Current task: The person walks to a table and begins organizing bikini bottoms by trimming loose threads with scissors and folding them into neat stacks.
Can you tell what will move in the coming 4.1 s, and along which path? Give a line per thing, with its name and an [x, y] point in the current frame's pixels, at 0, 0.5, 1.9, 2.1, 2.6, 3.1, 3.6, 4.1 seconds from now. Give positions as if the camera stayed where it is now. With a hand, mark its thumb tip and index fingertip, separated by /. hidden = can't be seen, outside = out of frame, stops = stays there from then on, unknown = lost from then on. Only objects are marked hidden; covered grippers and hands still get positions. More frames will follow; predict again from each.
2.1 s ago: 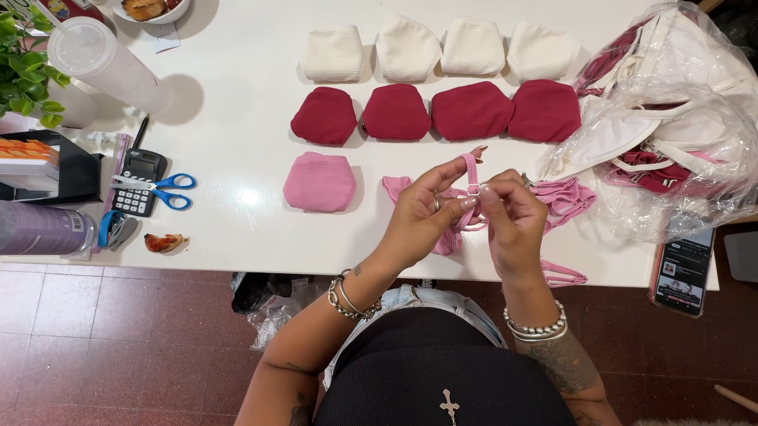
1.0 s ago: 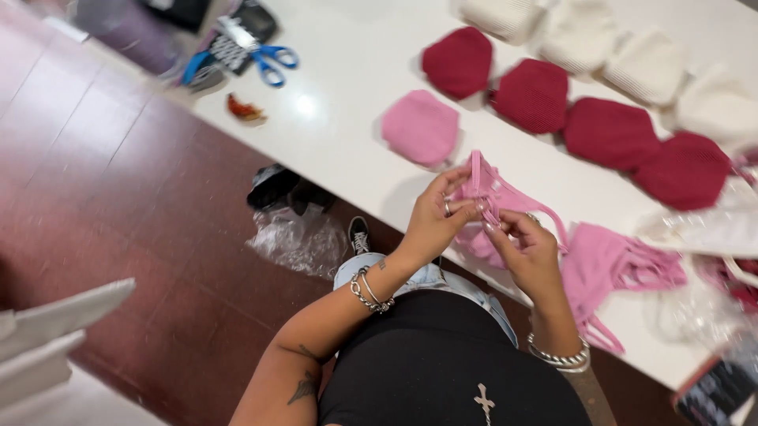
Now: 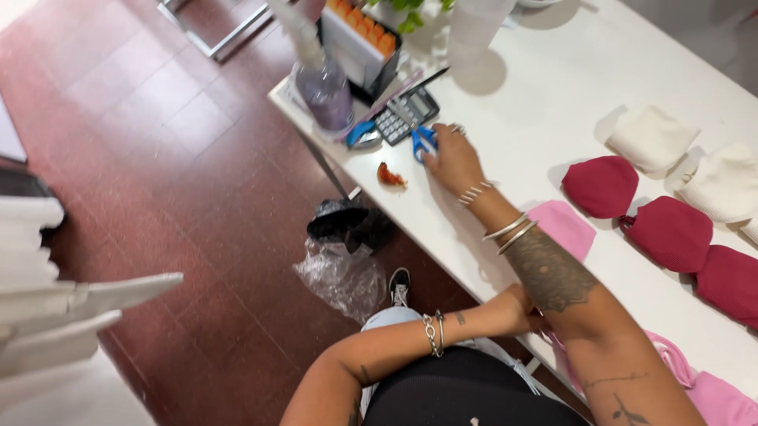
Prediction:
blue-handled scissors: [418, 133] [575, 259] [680, 379] [678, 372] [668, 382] [656, 367] [649, 346] [655, 342]
pink bikini bottom: [568, 361] [593, 346] [646, 363] [645, 356] [640, 346] [648, 345] [662, 343] [685, 346]
left hand: [553, 325]/[553, 315] [587, 329]/[587, 330] [687, 328]/[670, 321] [686, 326]/[671, 318] [667, 292]/[651, 297] [670, 297]/[661, 303] [661, 297]/[655, 304] [685, 308]/[676, 314]
right hand: [427, 155]/[435, 128] [574, 269]/[588, 231] [690, 408]/[706, 393] [686, 399]/[702, 385] [659, 398]/[647, 400] [663, 383]/[623, 373] [635, 355]/[617, 349] [632, 354]/[626, 340]

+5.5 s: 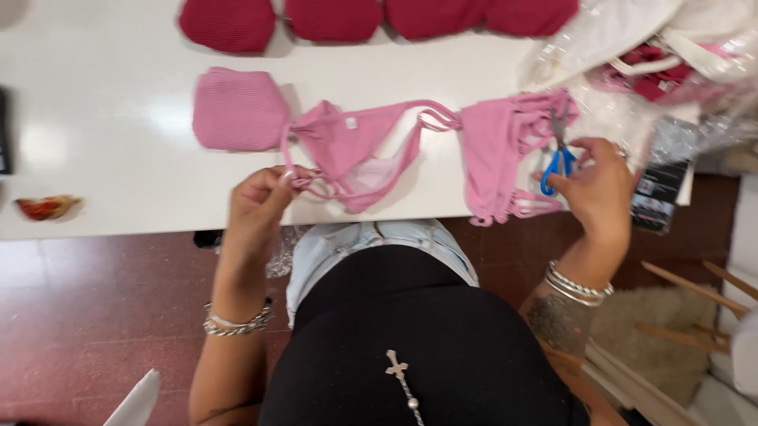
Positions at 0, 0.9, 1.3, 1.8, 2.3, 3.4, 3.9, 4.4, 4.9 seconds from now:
pink bikini bottom: [355, 148] [343, 153] [358, 169] [348, 113] [355, 139] [363, 125] [359, 140] [352, 149] [344, 144]
left hand: [293, 182]/[297, 189] [238, 185]/[223, 182] [224, 189]/[198, 179] [251, 163]/[237, 161] [260, 181]/[250, 182] [372, 177]/[371, 153] [370, 177]/[362, 148] [344, 181]/[320, 176] [303, 172]/[275, 157]
right hand: [541, 177]/[570, 147] [465, 92]/[468, 85] [561, 133]/[581, 95] [513, 112]/[524, 104] [473, 187]/[469, 172] [359, 126]/[358, 128] [359, 107]/[358, 96] [355, 201]/[364, 172] [356, 140]/[356, 112]

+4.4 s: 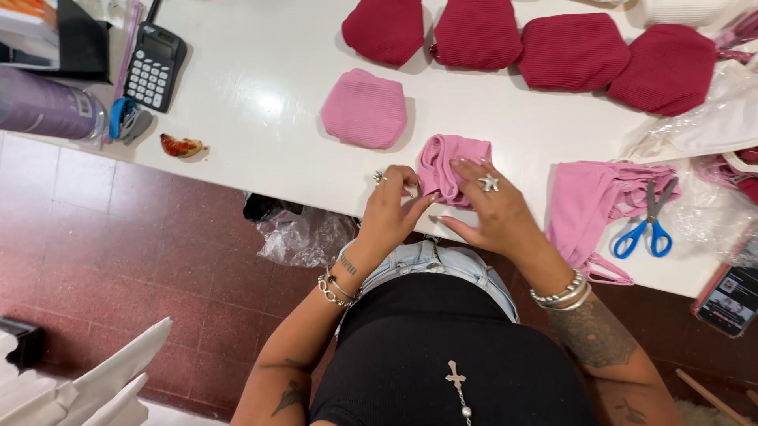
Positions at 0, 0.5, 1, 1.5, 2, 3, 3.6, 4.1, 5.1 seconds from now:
pink bikini bottom: [454, 168] [455, 161] [451, 124] [457, 127] stops
pink bikini bottom: [590, 207] [590, 207] [590, 207] [590, 207] [613, 219] [645, 260] [677, 211] [645, 143] [591, 153]
left hand: [435, 194]/[415, 183] [413, 175]/[392, 156] [284, 181]/[268, 168] [446, 228]/[381, 201] [612, 202]/[630, 168] [633, 260]/[616, 239] [621, 174]/[607, 157] [503, 31]/[516, 70] [447, 110]/[456, 128]
right hand: [441, 214]/[458, 191] [458, 161]/[467, 136] [466, 113]/[482, 84] [511, 240]/[532, 230] [564, 258]/[574, 253] [639, 280]/[654, 258] outside outside [748, 225]/outside

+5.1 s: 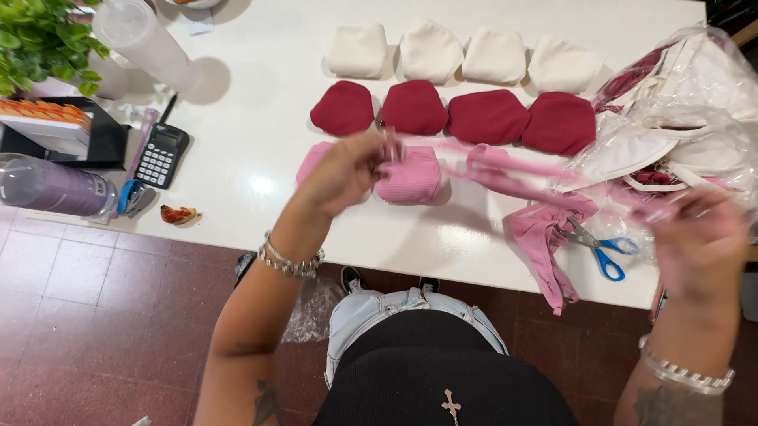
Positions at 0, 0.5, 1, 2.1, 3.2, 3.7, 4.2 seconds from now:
pink bikini bottom: [503, 174] [462, 230] [460, 223] [467, 241] [479, 196] [484, 178] [484, 178]
left hand: [386, 151]/[394, 162] [382, 248]/[378, 247] [400, 250]/[404, 243] [442, 258]/[453, 233] [341, 180]/[415, 177] [366, 215]/[437, 288] [533, 243]/[544, 235]
right hand: [646, 220]/[671, 203] [537, 298]/[541, 286] [531, 288]/[530, 273] [478, 220]/[487, 211] [481, 191]/[482, 175] [580, 185]/[587, 168] [597, 260]/[616, 251]

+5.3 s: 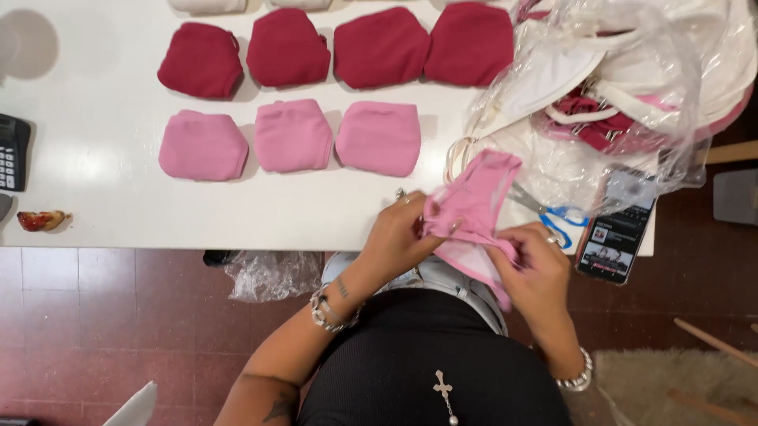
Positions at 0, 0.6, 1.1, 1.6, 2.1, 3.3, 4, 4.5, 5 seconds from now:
blue-handled scissors: [545, 213] [545, 213] [545, 213] [545, 213] [545, 213] [545, 213] [532, 221] [509, 224] [489, 236]
pink bikini bottom: [471, 213] [421, 227] [354, 177] [335, 153] [326, 155] [400, 229] [406, 226] [408, 227] [404, 221]
left hand: [448, 229]/[427, 229] [322, 196]/[296, 176] [169, 144]/[160, 134] [81, 159]/[76, 150] [94, 154]/[87, 142] [435, 186]/[439, 161] [439, 162]/[439, 159] [442, 144]/[438, 142] [439, 151]/[436, 150]
right hand: [486, 244]/[494, 237] [531, 242]/[526, 254] [513, 189]/[536, 140] [499, 116]/[518, 94] [483, 133]/[484, 112] [473, 160]/[472, 152] [529, 238]/[533, 219] [492, 262]/[520, 233] [504, 263]/[518, 234]

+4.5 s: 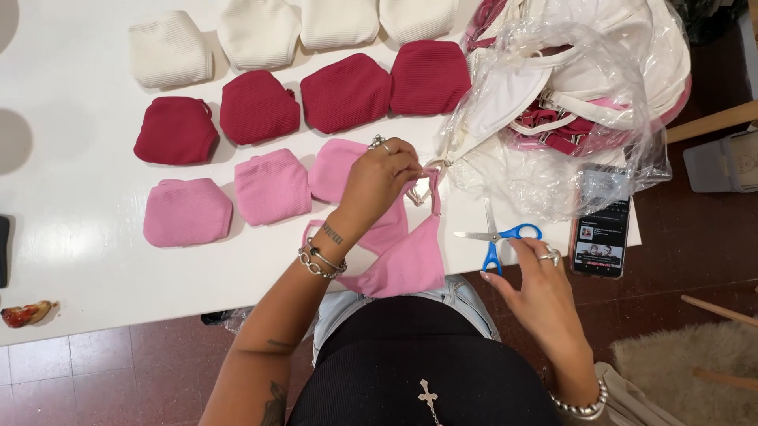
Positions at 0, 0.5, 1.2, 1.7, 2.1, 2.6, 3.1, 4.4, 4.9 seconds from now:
blue-handled scissors: [497, 237] [481, 250] [477, 228] [445, 212] [442, 211] [444, 213] stops
left hand: [418, 171]/[415, 170] [417, 178]/[414, 177] [413, 189]/[416, 163] [414, 204]/[406, 168] [412, 202]/[402, 169] [414, 200]/[405, 170] [417, 197]/[400, 174] stops
right hand: [488, 277]/[509, 244] [500, 276]/[507, 245] [481, 259]/[482, 226] [456, 235]/[458, 211] [453, 238]/[456, 210] [455, 236]/[454, 210] [459, 234]/[457, 211] [458, 238]/[457, 214] [459, 240]/[458, 216]

